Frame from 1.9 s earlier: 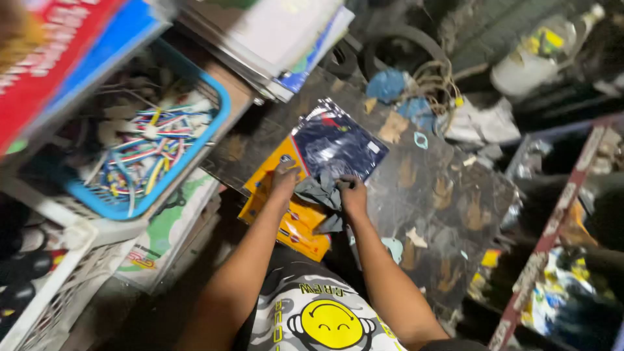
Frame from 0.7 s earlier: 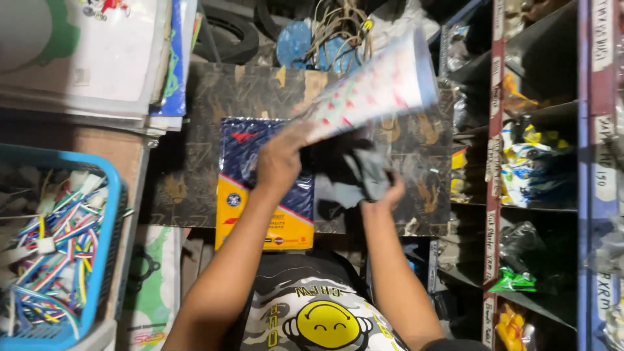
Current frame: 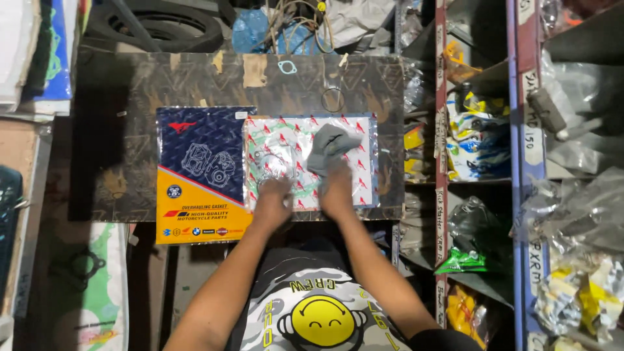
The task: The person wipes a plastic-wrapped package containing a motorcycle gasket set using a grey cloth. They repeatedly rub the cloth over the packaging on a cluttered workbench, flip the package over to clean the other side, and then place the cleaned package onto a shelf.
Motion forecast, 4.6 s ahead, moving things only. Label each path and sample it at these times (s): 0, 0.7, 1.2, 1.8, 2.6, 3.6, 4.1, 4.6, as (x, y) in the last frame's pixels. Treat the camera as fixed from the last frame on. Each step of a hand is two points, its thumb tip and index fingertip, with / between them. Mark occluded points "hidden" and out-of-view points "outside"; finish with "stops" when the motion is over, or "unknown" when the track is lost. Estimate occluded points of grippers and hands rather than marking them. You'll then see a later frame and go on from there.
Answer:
grey cloth: (331, 148) (279, 158) (255, 154) (249, 177) (354, 182) (263, 192) (262, 177) (340, 150)
left hand: (292, 198)/(293, 188) (267, 189)/(257, 157) (246, 186)/(241, 161) (232, 187)/(240, 161) (244, 196)/(251, 179) (252, 203)/(252, 185) (245, 201)/(243, 185) (236, 179)/(241, 158)
right hand: (318, 184)/(328, 164) (289, 181)/(291, 159) (250, 188)/(251, 166) (234, 203)/(241, 194) (345, 201)/(350, 198) (263, 214)/(269, 206) (259, 202)/(263, 190) (317, 165)/(331, 155)

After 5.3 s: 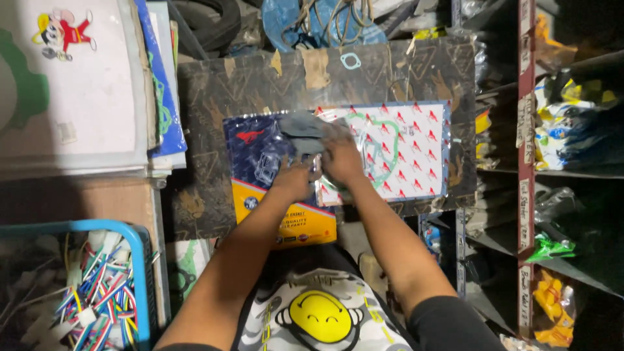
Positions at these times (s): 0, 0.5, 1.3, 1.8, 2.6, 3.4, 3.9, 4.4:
grey cloth: (303, 132) (316, 124) (386, 150) (380, 135) (309, 142) (361, 139) (315, 176) (335, 186)
left hand: (317, 189)/(315, 178) (311, 185)/(310, 163) (364, 177)/(335, 175) (345, 173)/(315, 175) (323, 199)/(314, 187) (307, 193)/(310, 179) (307, 207)/(301, 183) (318, 216)/(309, 187)
right hand: (322, 153)/(325, 149) (318, 159)/(320, 156) (397, 160)/(387, 148) (366, 147)/(371, 137) (307, 162)/(308, 156) (354, 149)/(354, 135) (316, 199)/(307, 179) (319, 213)/(331, 189)

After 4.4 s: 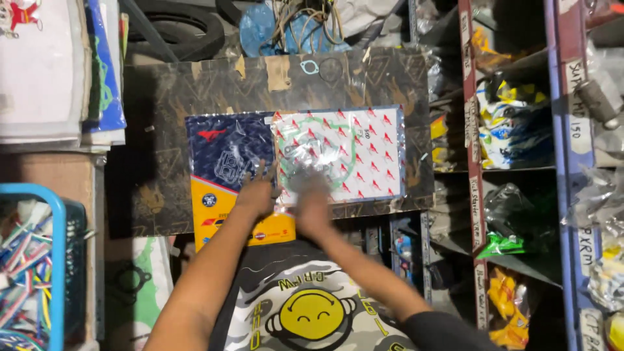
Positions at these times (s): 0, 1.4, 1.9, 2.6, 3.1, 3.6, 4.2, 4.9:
grey cloth: (306, 183) (391, 185) (427, 179) (326, 209) (323, 174) (373, 145) (361, 147) (283, 152)
plastic-wrapped gasket set package: (339, 157) (339, 157) (375, 138) (355, 165) (349, 165) stops
left hand: (282, 204)/(276, 176) (357, 211)/(348, 176) (398, 176)/(389, 155) (290, 168)/(304, 182) (295, 188)/(285, 178) (288, 191)/(283, 185) (287, 187)/(283, 185) (289, 184)/(285, 184)
right hand: (289, 208)/(302, 186) (395, 183)/(405, 172) (439, 178)/(436, 169) (336, 213)/(325, 191) (317, 184)/(318, 172) (362, 167)/(366, 158) (357, 173)/(357, 165) (288, 177)/(274, 161)

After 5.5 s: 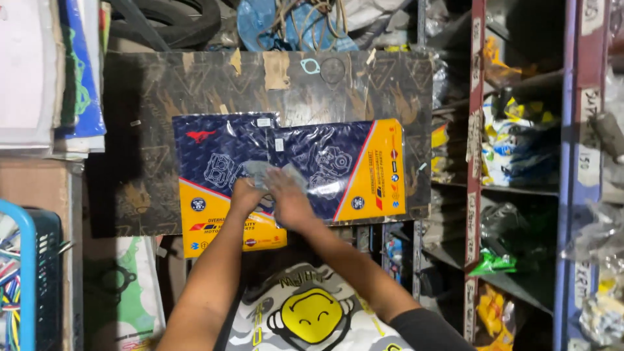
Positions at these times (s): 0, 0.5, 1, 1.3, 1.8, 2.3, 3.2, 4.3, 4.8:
grey cloth: (272, 176) (293, 170) (358, 189) (351, 192) (331, 196) (302, 189) (363, 125) (386, 157) (396, 186)
left hand: (271, 186)/(269, 187) (270, 185)/(268, 184) (274, 185)/(270, 184) (269, 187)/(263, 184) (272, 185)/(263, 183) (278, 188)/(273, 189) (286, 213)/(274, 165) (269, 217)/(258, 164) (275, 212)/(265, 162)
right hand: (280, 202)/(266, 179) (290, 195)/(299, 183) (357, 201)/(350, 198) (338, 210)/(350, 192) (333, 212)/(333, 197) (307, 216)/(306, 209) (348, 140)/(363, 128) (360, 166)/(371, 165) (374, 200)/(390, 191)

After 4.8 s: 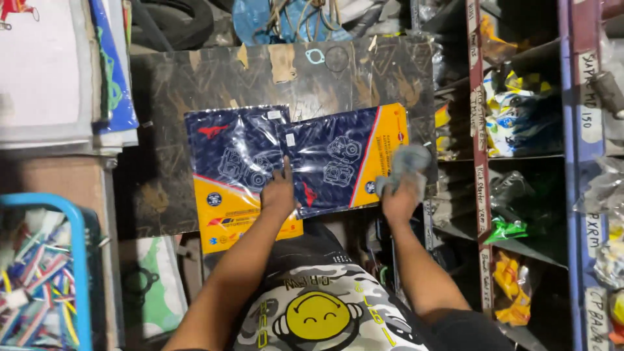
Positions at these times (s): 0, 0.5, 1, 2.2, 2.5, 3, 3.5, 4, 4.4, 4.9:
grey cloth: (407, 169) (361, 194) (364, 198) (397, 197) (390, 197) (383, 195) (376, 155) (323, 177) (291, 182) (293, 181)
plastic-wrapped gasket set package: (348, 161) (348, 161) (350, 155) (320, 154) (320, 151) (310, 151) (302, 111) (318, 140) (329, 143) (322, 143)
left hand: (298, 205)/(283, 159) (296, 196)/(284, 181) (319, 185)/(306, 176) (309, 203)/(307, 191) (263, 179)/(257, 167) (237, 145)/(231, 133) (263, 171)/(265, 168) (264, 182)/(266, 181) (268, 185)/(268, 181) (272, 183)/(270, 180)
right hand: (388, 184)/(402, 174) (367, 208)/(361, 195) (369, 213)/(359, 201) (405, 179)/(411, 175) (392, 188)/(397, 182) (386, 186)/(391, 184) (370, 180)/(375, 168) (342, 165)/(350, 154) (293, 182)/(287, 166) (286, 193)/(285, 165)

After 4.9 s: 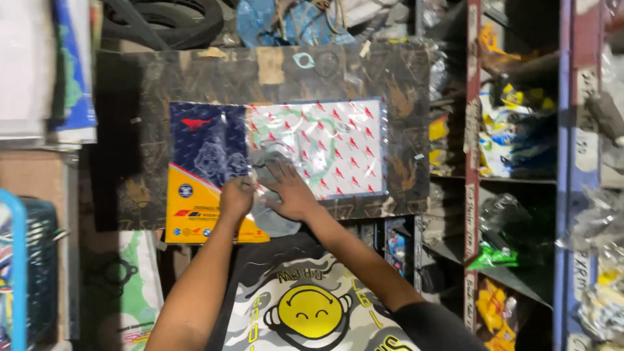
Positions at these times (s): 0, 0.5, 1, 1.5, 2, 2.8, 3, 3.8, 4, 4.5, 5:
grey cloth: (272, 190) (352, 149) (371, 148) (368, 164) (317, 143) (276, 104) (213, 157) (307, 144) (400, 142) (360, 148) (374, 148)
plastic-wrapped gasket set package: (318, 151) (318, 151) (318, 151) (318, 151) (318, 151) (318, 151) (318, 151) (318, 151) (318, 151) (305, 142) (254, 126)
left hand: (254, 190)/(253, 187) (254, 188)/(250, 187) (249, 190)/(249, 185) (246, 188)/(246, 183) (241, 187)/(242, 183) (245, 187)/(247, 184) (243, 187)/(243, 186) (244, 188)/(242, 185) (243, 189)/(241, 186) (249, 167)/(243, 161) (208, 183)/(207, 177)
right hand: (263, 202)/(266, 173) (355, 165)/(355, 150) (367, 163)/(371, 141) (354, 184)/(356, 170) (323, 165)/(325, 156) (280, 120)/(290, 109) (227, 160)/(232, 148) (323, 155)/(325, 136) (394, 173)/(395, 158) (369, 173)/(370, 159) (348, 178)/(350, 171)

